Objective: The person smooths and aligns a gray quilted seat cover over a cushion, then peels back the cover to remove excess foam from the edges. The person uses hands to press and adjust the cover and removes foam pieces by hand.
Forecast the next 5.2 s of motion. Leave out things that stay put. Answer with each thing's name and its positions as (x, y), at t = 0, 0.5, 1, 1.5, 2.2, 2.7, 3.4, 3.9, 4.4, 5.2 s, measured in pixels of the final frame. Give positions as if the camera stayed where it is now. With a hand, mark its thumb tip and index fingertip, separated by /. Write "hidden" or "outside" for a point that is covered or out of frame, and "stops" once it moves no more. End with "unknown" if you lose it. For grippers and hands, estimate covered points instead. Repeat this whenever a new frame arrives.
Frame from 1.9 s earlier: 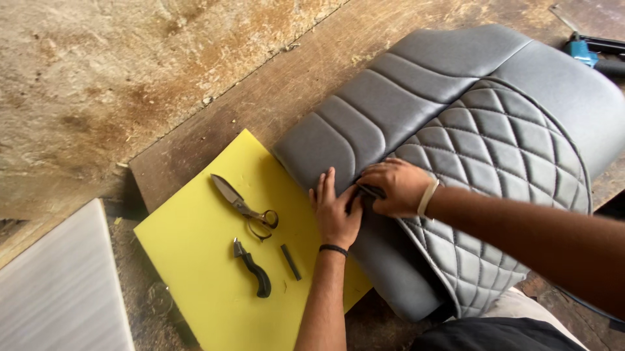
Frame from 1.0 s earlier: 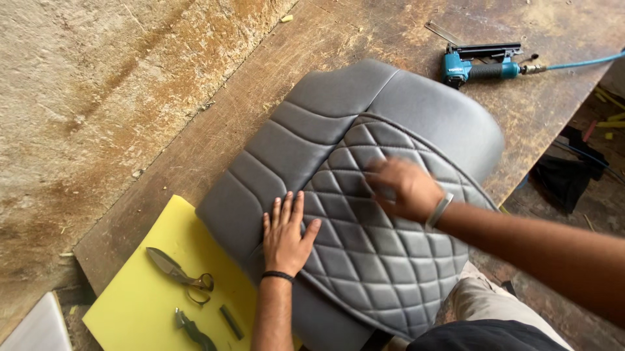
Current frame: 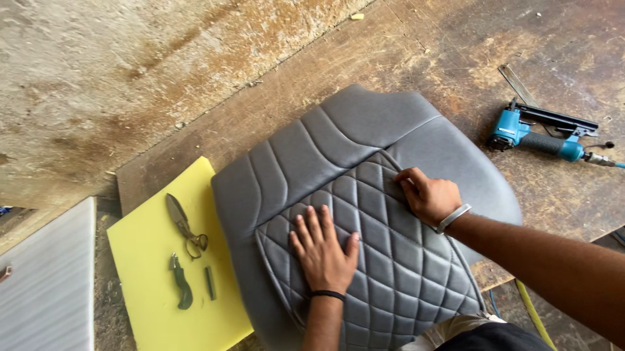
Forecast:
gray seat cushion with quilted cover: (361, 214) (343, 219) (338, 210) (346, 197) (341, 201) (345, 202) (339, 210) (324, 224) (328, 230) (341, 219)
left hand: (355, 233)/(321, 206) (352, 243)/(319, 214) (299, 196)/(288, 179) (291, 151)/(274, 135) (281, 128)/(275, 146) (278, 127)/(275, 146) (298, 184)/(275, 164) (293, 223)/(273, 203) (297, 224)/(278, 205) (304, 229)/(280, 207)
right hand: (403, 185)/(399, 179) (402, 180)/(401, 174) (398, 186)/(398, 181) (311, 154)/(311, 127) (291, 117)/(311, 118) (296, 112)/(310, 116) (317, 166)/(318, 138) (334, 236)/(336, 201) (350, 259)/(348, 224) (324, 219)/(319, 182)

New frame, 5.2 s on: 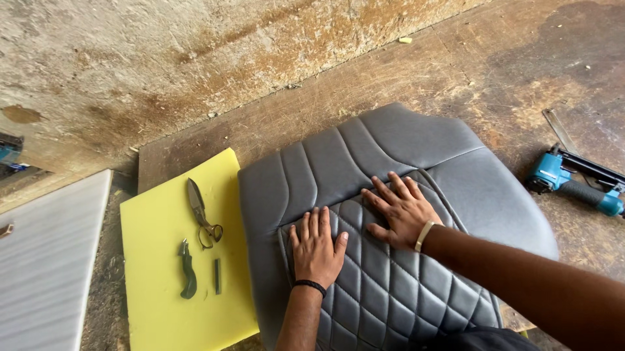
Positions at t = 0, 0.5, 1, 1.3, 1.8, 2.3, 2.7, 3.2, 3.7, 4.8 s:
gray seat cushion with quilted cover: (386, 229) (379, 217) (376, 213) (381, 212) (380, 214) (382, 216) (381, 217) (377, 222) (371, 222) (359, 235)
left hand: (346, 233)/(323, 207) (334, 182)/(313, 161) (331, 155)/(312, 138) (328, 149)/(310, 136) (323, 138)/(309, 141) (321, 134)/(311, 150) (324, 139)/(311, 138) (343, 192)/(319, 169) (341, 228)/(320, 207) (271, 239)/(273, 228)
right hand: (368, 227)/(367, 189) (334, 179)/(337, 154) (333, 153)/(339, 130) (331, 145)/(341, 124) (329, 136)/(344, 125) (331, 124)/(345, 132) (339, 127)/(345, 126) (360, 181)/(361, 154) (358, 190)/(361, 161) (314, 220)/(311, 196)

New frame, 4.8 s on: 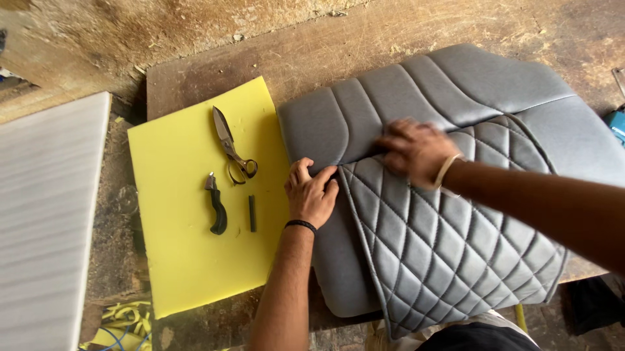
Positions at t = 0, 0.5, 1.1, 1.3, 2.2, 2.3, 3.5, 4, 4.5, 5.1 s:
gray seat cushion with quilted cover: (439, 180) (439, 181) (450, 185) (453, 188) (477, 179) (475, 180) (454, 175) (442, 167) (435, 170) (434, 168)
left hand: (334, 180)/(334, 170) (328, 180)/(320, 166) (329, 179)/(321, 167) (332, 177)/(321, 166) (455, 160)/(430, 137) (454, 159)/(424, 135) (437, 151)/(412, 125) (411, 107)/(387, 85) (396, 77)/(377, 87) (401, 82)/(381, 76)
right hand: (385, 163)/(379, 138) (347, 188)/(346, 168) (386, 170)/(397, 148) (450, 151)/(461, 128) (467, 157)/(480, 121) (472, 161)/(476, 125) (462, 156)/(467, 124) (420, 107)/(427, 82) (403, 73)/(414, 75) (412, 65)/(417, 68)

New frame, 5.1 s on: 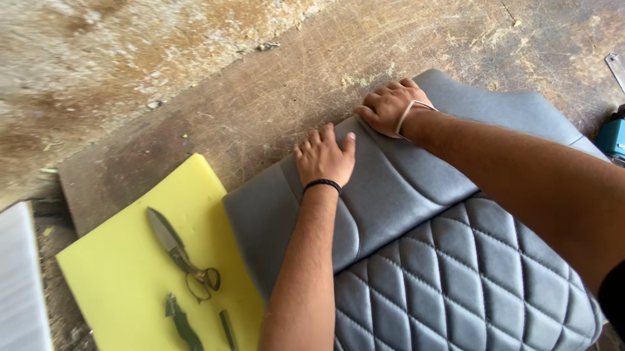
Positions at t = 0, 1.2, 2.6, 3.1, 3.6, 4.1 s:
gray seat cushion with quilted cover: (410, 234) (448, 292) (471, 274) (463, 280) (447, 267) (449, 263)
left hand: (349, 135)/(325, 125) (359, 317)/(326, 285) (448, 335)/(396, 338) (430, 289)/(393, 262) (438, 230)/(402, 226) (427, 222)/(406, 228)
right hand: (358, 111)/(366, 105) (464, 326)/(460, 276) (540, 247)/(517, 227) (538, 259)/(520, 242) stops

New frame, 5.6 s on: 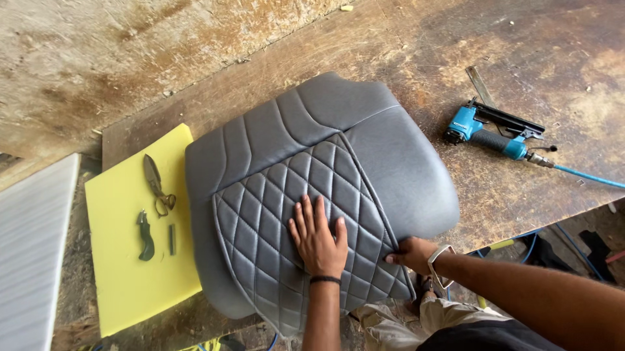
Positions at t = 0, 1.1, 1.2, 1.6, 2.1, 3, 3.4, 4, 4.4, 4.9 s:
gray seat cushion with quilted cover: (312, 195) (296, 172) (282, 165) (234, 92) (194, 17) (202, 4) (201, 11) (204, 35) (220, 55) (291, 170)
left hand: (341, 219)/(319, 196) (356, 253)/(332, 198) (337, 218)/(315, 162) (278, 83)/(245, 17) outside outside (253, 4)/outside (268, 26)/outside (288, 56)/outside (353, 207)/(341, 193)
right hand: (388, 259)/(396, 259) (386, 231)/(384, 221) (375, 205)/(368, 192) (296, 76)/(302, 81) outside outside/(268, 8) outside/(281, 20) (290, 27)/(300, 46) (310, 54)/(325, 74) (384, 203)/(360, 190)

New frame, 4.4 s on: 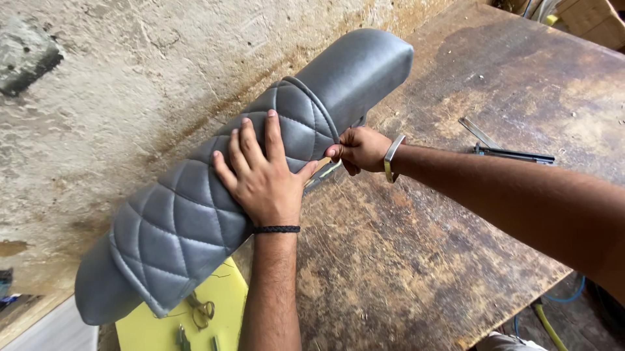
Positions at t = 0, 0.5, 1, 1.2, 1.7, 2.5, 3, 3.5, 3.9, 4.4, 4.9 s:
gray seat cushion with quilted cover: (249, 175) (344, 273) (377, 279) (371, 286) (360, 276) (351, 262) (353, 264) (333, 274) (329, 286) (317, 298) (314, 285)
left hand: (315, 164)/(270, 111) (413, 294)/(406, 290) outside/(453, 348) outside/(452, 350) outside (278, 315)/(287, 327) (277, 314)/(285, 327) (247, 313)/(247, 309) (262, 300)/(254, 283) (270, 313)/(271, 290) (261, 259)/(265, 257)
right hand: (327, 151)/(343, 164) (444, 283)/(411, 271) (476, 324)/(457, 330) (434, 285)/(432, 275) (395, 233)/(406, 241) (405, 223)/(414, 228) (330, 247)/(321, 239) (273, 297)/(268, 283) (274, 298)/(269, 274) (272, 336)/(262, 311) (271, 279)/(290, 239)

